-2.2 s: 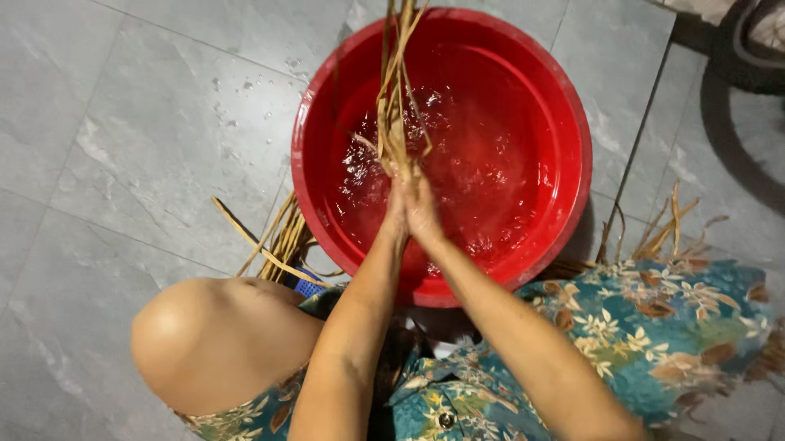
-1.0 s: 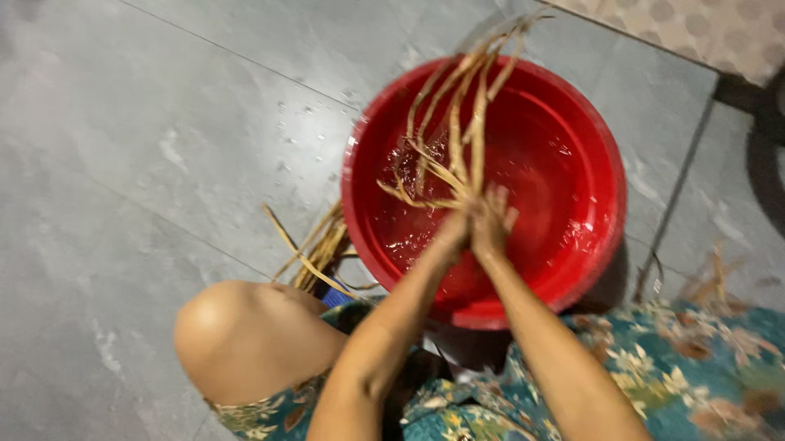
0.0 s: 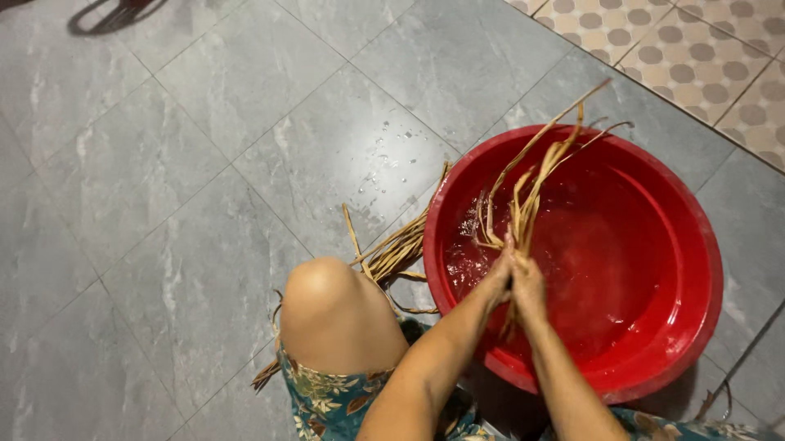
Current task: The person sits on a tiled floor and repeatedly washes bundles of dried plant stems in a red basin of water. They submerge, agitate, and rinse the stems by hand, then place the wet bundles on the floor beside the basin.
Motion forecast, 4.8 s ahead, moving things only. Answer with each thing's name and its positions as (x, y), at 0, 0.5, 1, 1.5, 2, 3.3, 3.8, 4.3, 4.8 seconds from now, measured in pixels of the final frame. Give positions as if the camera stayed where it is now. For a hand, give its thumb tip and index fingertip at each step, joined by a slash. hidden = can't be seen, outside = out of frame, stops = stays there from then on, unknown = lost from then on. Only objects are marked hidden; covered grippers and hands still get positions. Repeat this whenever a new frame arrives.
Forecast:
bundle of dried plant stems: (522, 218) (520, 206) (513, 212) (540, 244) (527, 236) (553, 342) (526, 303) (503, 317) (499, 318)
left hand: (514, 233)/(535, 248) (528, 235)/(553, 251) (504, 237)/(530, 244) (542, 312)/(534, 314) (517, 247)/(542, 261) (558, 307)/(551, 319) (553, 258)/(567, 269) (533, 263)/(546, 275) (538, 262)/(554, 274)
right hand: (512, 258)/(508, 263) (514, 255)/(508, 241) (511, 257)/(505, 246) (520, 262)/(552, 244) (510, 258)/(509, 255) (560, 287)/(559, 290) (567, 249)/(569, 246) (566, 253)/(567, 241) (556, 265)/(555, 245)

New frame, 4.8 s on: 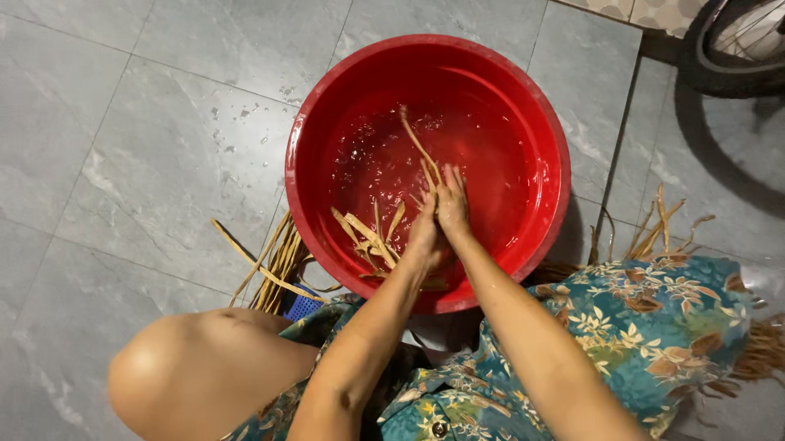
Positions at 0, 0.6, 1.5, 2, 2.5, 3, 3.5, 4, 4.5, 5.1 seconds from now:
bundle of dried plant stems: (407, 251) (427, 139) (412, 160) (398, 159) (421, 168) (417, 176) (414, 170) (408, 169) (404, 170) (401, 168)
left hand: (418, 185)/(439, 188) (399, 58)/(420, 103) (403, 194)/(423, 202) (393, 180)/(419, 185) (430, 225)/(425, 230) (428, 243)/(412, 246) (429, 224)/(423, 228) (424, 220)/(424, 219) (412, 210)/(413, 216) (417, 219)/(419, 222)
right hand: (432, 181)/(425, 163) (521, 134)/(508, 123) (398, 207)/(397, 195) (399, 202)/(386, 202) (434, 216)/(437, 220) (435, 236)/(428, 232) (430, 226)/(428, 224) (432, 225)/(429, 228) (420, 235)/(419, 238) (448, 206)/(446, 209)

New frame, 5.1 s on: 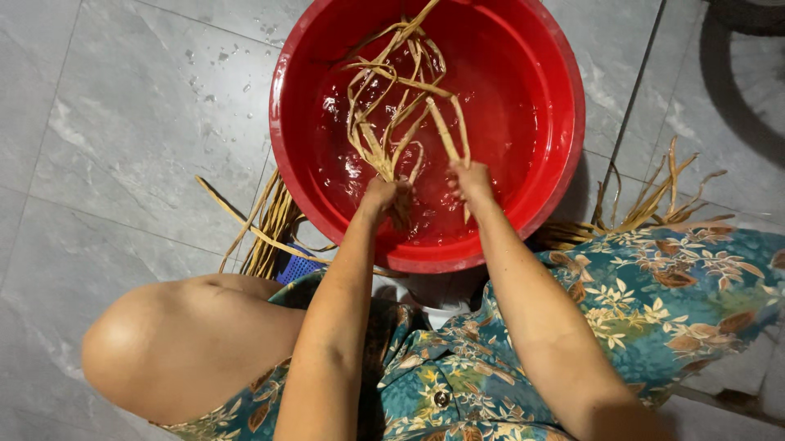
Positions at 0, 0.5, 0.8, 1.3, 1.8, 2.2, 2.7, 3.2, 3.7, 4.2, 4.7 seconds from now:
bundle of dried plant stems: (395, 120) (412, 105) (419, 97) (418, 121) (464, 58) (444, 82) (420, 120) (630, 107) outside hidden hidden
left hand: (412, 176)/(414, 179) (413, 164)/(421, 175) (409, 159)/(405, 168) (408, 142)/(411, 135) (351, 124)/(335, 137) (403, 149)/(391, 150) (442, 136)/(446, 148) (401, 93)/(409, 93) (401, 117)/(408, 115) (380, 131)/(383, 128) (197, 78)/(196, 60)
right hand: (445, 161)/(442, 165) (433, 162)/(429, 169) (433, 183)/(431, 177) (474, 205)/(464, 200) (556, 125)/(558, 80) (427, 194)/(415, 173) (455, 206)/(442, 203) outside (766, 295)/(763, 279) (671, 301)/(680, 290) (665, 269)/(678, 257)

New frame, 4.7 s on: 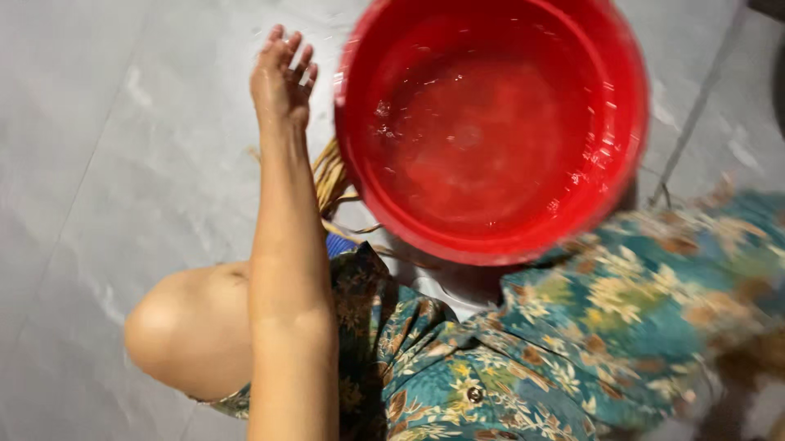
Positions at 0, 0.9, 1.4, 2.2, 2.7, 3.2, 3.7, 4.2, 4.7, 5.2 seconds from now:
bundle of dried plant stems: hidden (324, 186) (294, 160) (228, 108) (409, 16) (523, 38) (472, 89) (487, 96) (483, 96) (481, 114)
left hand: (278, 39)/(277, 24) (338, 168)/(307, 167) (304, 171)/(296, 164) (274, 106)/(258, 96) (385, 11)/outside (213, 102)/(209, 100) (389, 104)/(386, 86) (456, 140)/(463, 145) (477, 149)/(486, 167) (460, 171)/(455, 180)
right hand: (710, 283)/(725, 274) (557, 153)/(559, 122) (554, 145)/(553, 112) (400, 147)/(398, 45) (511, 82)/(505, 74) (569, 93)/(571, 95) (445, 170)/(471, 140) (469, 141)/(464, 149) (477, 143)/(467, 140) (498, 149)/(490, 152)

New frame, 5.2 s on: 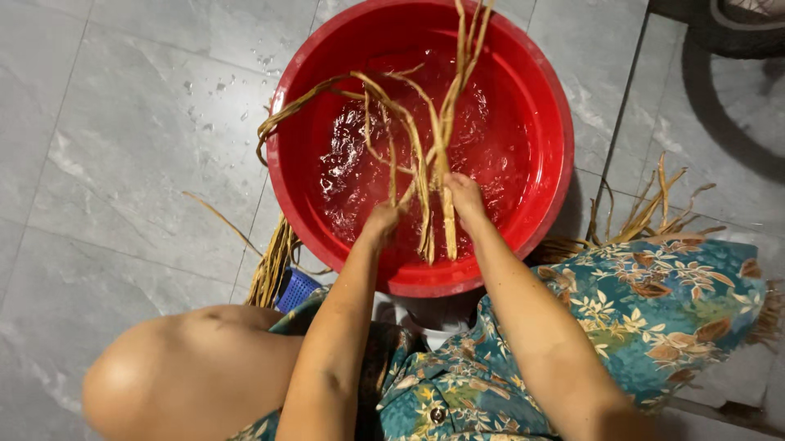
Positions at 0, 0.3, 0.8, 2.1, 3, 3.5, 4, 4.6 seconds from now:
bundle of dried plant stems: (423, 141) (415, 150) (410, 151) (406, 134) (375, 140) (388, 153) (424, 175) (402, 169)
left hand: (412, 198)/(409, 206) (418, 202)/(415, 212) (414, 198)/(418, 210) (416, 175)/(438, 177) (374, 155)/(407, 175) (391, 167)/(418, 164) (449, 222)/(443, 224) (398, 160)/(425, 158)
right hand: (443, 174)/(438, 176) (425, 187)/(423, 193) (433, 209)/(434, 214) (417, 175)/(426, 164) (379, 182)/(375, 172) (400, 178)/(393, 174) (409, 177)/(426, 164) (396, 160)/(395, 153)

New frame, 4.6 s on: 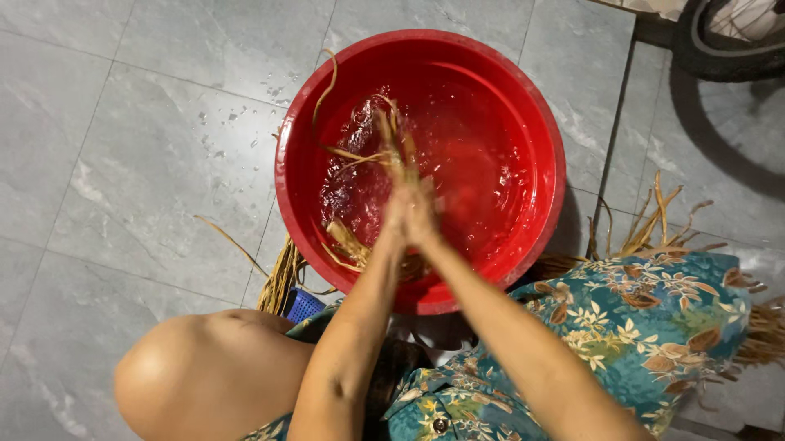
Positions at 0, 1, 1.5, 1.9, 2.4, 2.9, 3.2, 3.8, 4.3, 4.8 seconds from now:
bundle of dried plant stems: (405, 190) (454, 245) (422, 257) (421, 270) (403, 280) (439, 139) (425, 129) (417, 153) (414, 151) (420, 145)
left hand: (401, 181)/(427, 179) (465, 249)/(458, 255) (410, 175)/(436, 173) (426, 193)/(442, 199) (475, 224)/(479, 244) (405, 6)/(437, 7) (379, 159)/(346, 152) (424, 224)/(423, 233) (422, 229)/(421, 233) (427, 231)/(424, 236)
right hand: (399, 181)/(398, 174) (447, 198)/(448, 191) (425, 171)/(425, 156) (426, 173)/(433, 165) (460, 171)/(450, 170) (528, 111)/(499, 102) (474, 168)/(475, 172) (426, 226)/(424, 227) (420, 237)/(422, 232) (445, 218)/(439, 221)

